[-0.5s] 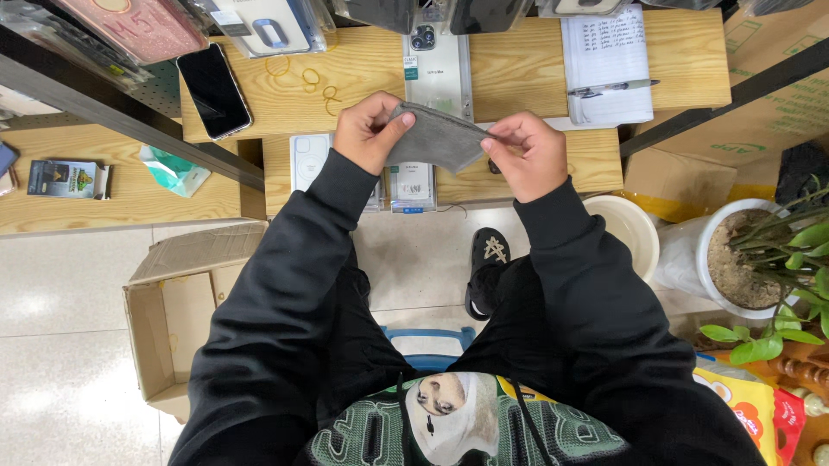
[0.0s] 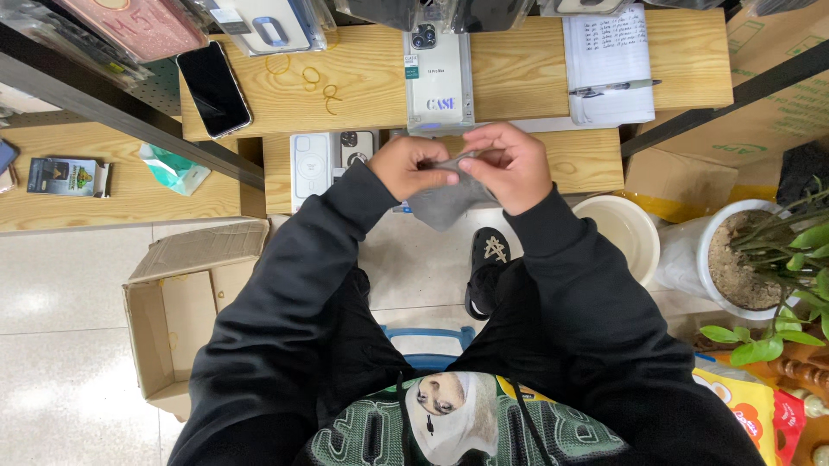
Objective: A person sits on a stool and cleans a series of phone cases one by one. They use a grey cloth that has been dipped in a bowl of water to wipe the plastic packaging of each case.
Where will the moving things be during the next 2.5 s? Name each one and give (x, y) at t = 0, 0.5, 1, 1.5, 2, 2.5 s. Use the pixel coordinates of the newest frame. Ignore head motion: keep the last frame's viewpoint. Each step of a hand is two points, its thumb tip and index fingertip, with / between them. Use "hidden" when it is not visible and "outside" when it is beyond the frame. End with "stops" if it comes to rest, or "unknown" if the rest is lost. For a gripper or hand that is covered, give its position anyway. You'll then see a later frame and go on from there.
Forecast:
grey cloth: (447, 195) (453, 226) (485, 141) (520, 126) (523, 118) (564, 115)
clear phone case in plastic packaging: (414, 172) (414, 172) (414, 172) (414, 172) (427, 160) (489, 242)
left hand: (457, 184)/(447, 178) (472, 190)/(466, 191) (411, 133)/(411, 134) (454, 202)/(407, 170) (453, 206)/(408, 173) (484, 276)/(437, 216)
right hand: (462, 169)/(468, 139) (461, 224)/(450, 196) (509, 113)/(481, 112) (565, 106)/(528, 92) (569, 100)/(537, 93) (595, 98)/(576, 116)

